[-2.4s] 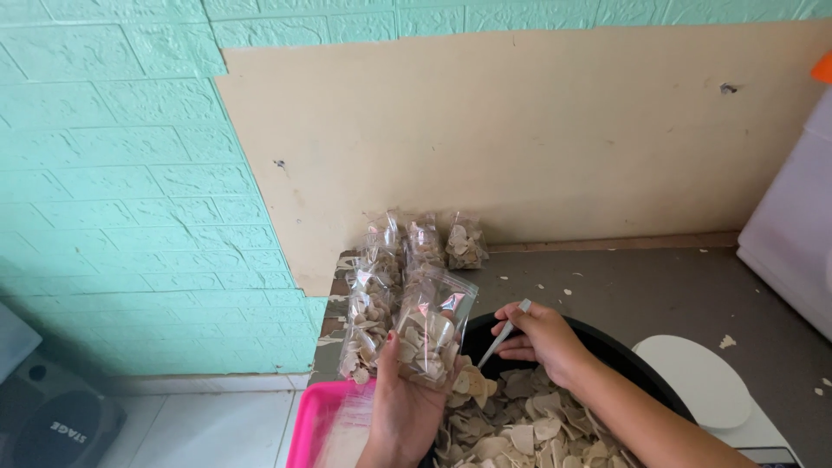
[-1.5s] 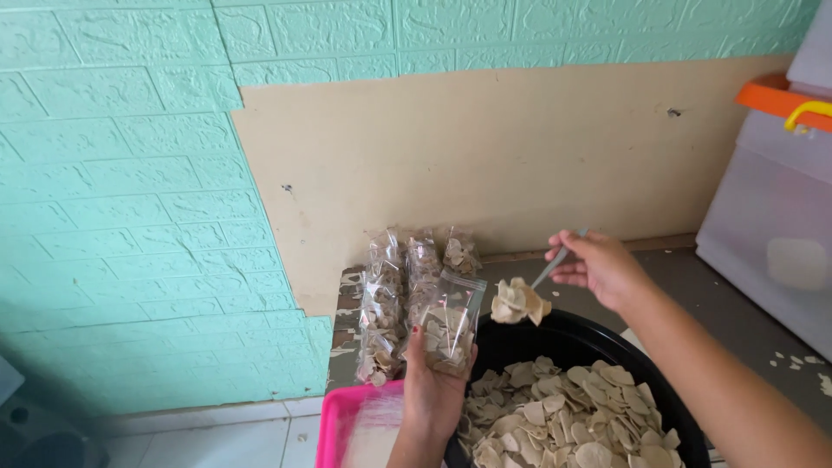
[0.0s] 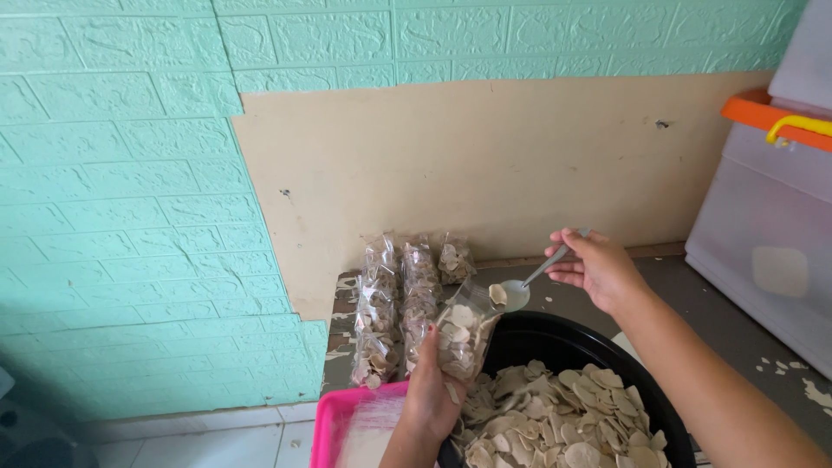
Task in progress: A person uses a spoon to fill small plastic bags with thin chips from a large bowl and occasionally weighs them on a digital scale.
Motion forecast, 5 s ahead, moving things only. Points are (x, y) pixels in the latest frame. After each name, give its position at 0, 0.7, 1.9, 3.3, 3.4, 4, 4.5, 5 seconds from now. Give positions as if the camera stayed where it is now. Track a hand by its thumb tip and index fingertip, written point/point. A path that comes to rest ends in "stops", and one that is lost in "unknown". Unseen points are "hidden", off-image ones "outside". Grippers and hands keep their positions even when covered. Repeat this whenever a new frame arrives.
metal spoon: (537, 273) (552, 280) (523, 299) (558, 383) (546, 379) (626, 339) (750, 403) (809, 467)
clear plastic bag of chips: (465, 333) (469, 335) (475, 355) (436, 330) (441, 329) (542, 291) (695, 338) (677, 361)
left hand: (433, 327)/(462, 323) (437, 332)/(463, 321) (444, 330)/(480, 334) (439, 338)/(451, 324) (442, 342)/(449, 319) (434, 343)/(432, 323) (431, 338)/(427, 327) (418, 340)/(417, 332)
right hand: (563, 230)/(552, 239) (575, 232)/(562, 239) (552, 251)/(536, 259) (471, 328)/(464, 317) (464, 329)/(456, 317) (563, 275)/(559, 284) (719, 322)/(709, 325) (736, 362)/(727, 382)

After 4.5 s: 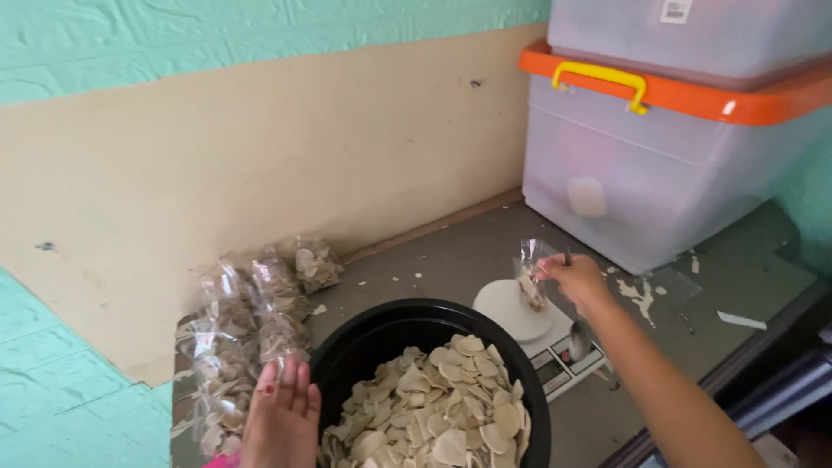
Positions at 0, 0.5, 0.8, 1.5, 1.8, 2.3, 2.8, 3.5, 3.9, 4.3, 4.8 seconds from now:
metal spoon: (578, 325) (624, 364) (661, 362) (619, 356) (611, 352) (581, 330) (532, 293) (374, 242) (377, 262) (368, 294) (357, 318)
clear plastic bag of chips: (533, 279) (525, 305) (524, 304) (524, 304) (522, 304) (531, 284) (448, 293) (312, 379) (301, 371) (304, 380) (319, 379)
left hand: (270, 380)/(271, 362) (260, 384)/(264, 370) (258, 392)/(261, 377) (258, 395)/(264, 383) (260, 395)/(271, 374) (267, 393)/(277, 374) (331, 387)/(325, 363) (290, 384)/(303, 377) (288, 387)/(289, 377) (303, 387)/(304, 359) (316, 389)/(323, 363)
right hand: (545, 262)/(540, 266) (562, 293)/(561, 312) (613, 293)/(604, 300) (567, 294)/(565, 306) (558, 281)/(563, 300) (557, 261)/(551, 268) (457, 241)/(452, 252) (425, 161)/(392, 179) (432, 200)/(389, 226) (424, 209)/(384, 248) (372, 226)/(355, 272)

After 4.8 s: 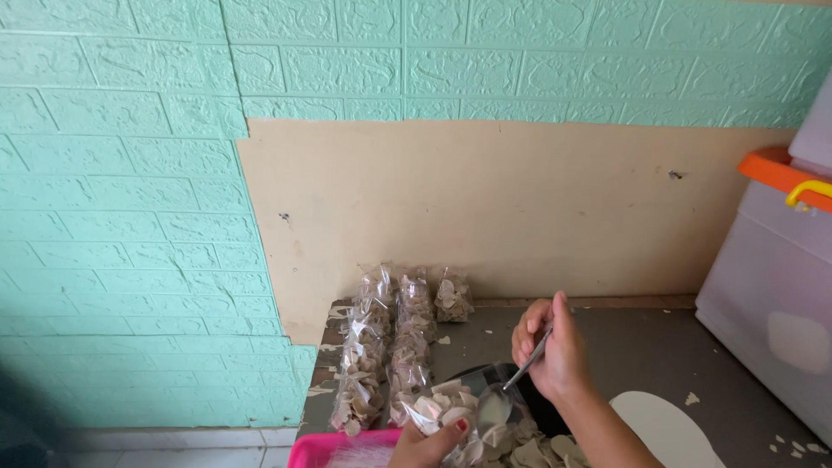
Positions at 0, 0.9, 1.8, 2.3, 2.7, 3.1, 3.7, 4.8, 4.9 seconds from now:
metal spoon: (520, 373) (537, 369) (535, 371) (480, 367) (544, 333) (469, 291) hidden hidden hidden
clear plastic bag of chips: (459, 411) (458, 410) (410, 382) (420, 387) (457, 294) (452, 309) (452, 311) stops
left hand: (464, 421)/(468, 398) (458, 416)/(457, 399) (408, 401)/(412, 370) (431, 406)/(422, 368) (426, 405)/(432, 400) (460, 435)/(465, 420) (460, 435)/(467, 429) outside outside
right hand: (559, 293)/(532, 330) (598, 299)/(553, 332) (556, 299)/(533, 336) (440, 378)/(435, 373) (473, 281)/(475, 283) (462, 305)/(463, 308) (457, 311)/(467, 296) (489, 380)/(483, 359) (490, 385)/(481, 360)

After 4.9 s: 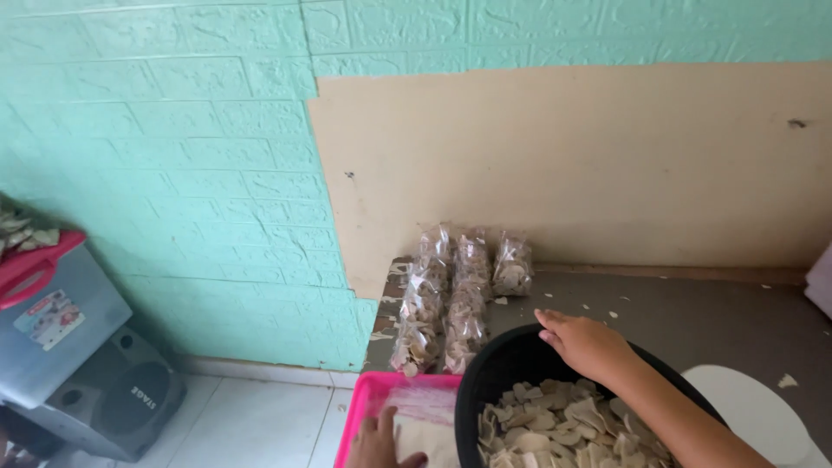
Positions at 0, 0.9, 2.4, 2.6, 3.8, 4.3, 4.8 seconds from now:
metal spoon: hidden hidden (660, 303) (658, 303) (623, 318) (611, 318) (595, 304)
empty clear plastic bag: hidden (486, 354) (570, 346) (569, 347) (581, 352) (569, 348) (560, 325)
left hand: (425, 461)/(393, 410) (476, 352)/(461, 324) (561, 349)/(556, 353) (560, 349)/(555, 355) (560, 357)/(558, 351) (561, 355)/(563, 343) (553, 338)/(535, 286)
right hand: (546, 334)/(537, 311) (545, 335)/(539, 308) (771, 277)/(694, 279) (761, 279)/(686, 288) (653, 267)/(639, 285) (644, 271)/(628, 288) (647, 270)/(617, 282)

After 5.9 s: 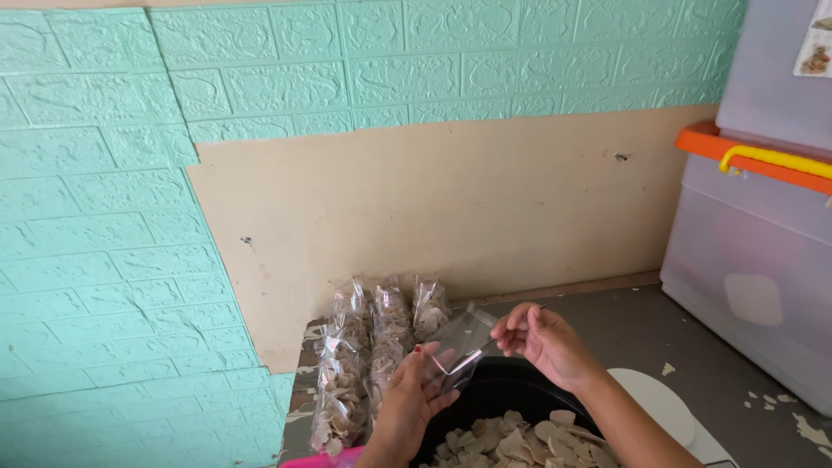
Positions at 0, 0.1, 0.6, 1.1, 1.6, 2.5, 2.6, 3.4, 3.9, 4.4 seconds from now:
metal spoon: (481, 351) (478, 351) (484, 347) (542, 327) (535, 399) (498, 399) (492, 392) (476, 384) (464, 399) (482, 370)
empty clear plastic bag: (456, 348) (458, 347) (457, 353) (454, 348) (458, 348) (451, 344) (452, 343) (453, 341) (436, 337) (444, 338)
left hand: (417, 350)/(440, 346) (421, 351)/(444, 348) (424, 348)/(451, 348) (408, 348)/(436, 343) (411, 349)/(442, 349) (404, 348)/(433, 349) (404, 347)/(434, 348) (405, 347)/(436, 348) (397, 348)/(420, 340) (396, 348)/(425, 343)
right hand: (531, 313)/(512, 330) (525, 314)/(503, 333) (526, 317)/(501, 333) (596, 284)/(566, 287) (503, 331)/(512, 359) (472, 347)/(477, 372) (483, 335)/(482, 359) (480, 332)/(471, 364) (463, 355)/(456, 378) (484, 337)/(478, 355)

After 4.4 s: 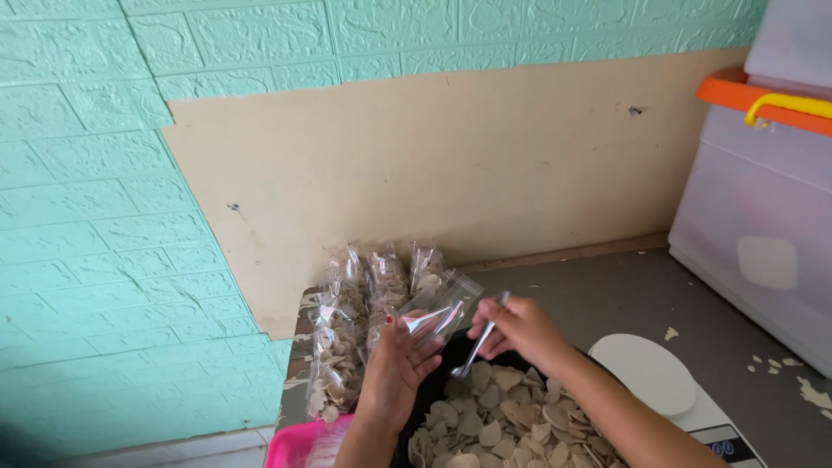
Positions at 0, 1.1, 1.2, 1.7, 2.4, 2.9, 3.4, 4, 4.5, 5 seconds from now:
metal spoon: (480, 341) (502, 355) (500, 358) (501, 345) (490, 351) (483, 359) (485, 361) (480, 370) (503, 347) (490, 355)
right hand: (482, 308)/(476, 326) (493, 307)/(492, 338) (492, 304)/(490, 334) (491, 310)/(484, 329) (489, 313)/(483, 342) (487, 319)/(479, 347) (487, 322)/(480, 348) (489, 319)/(481, 345) (500, 307)/(498, 332) (486, 315)/(486, 346)

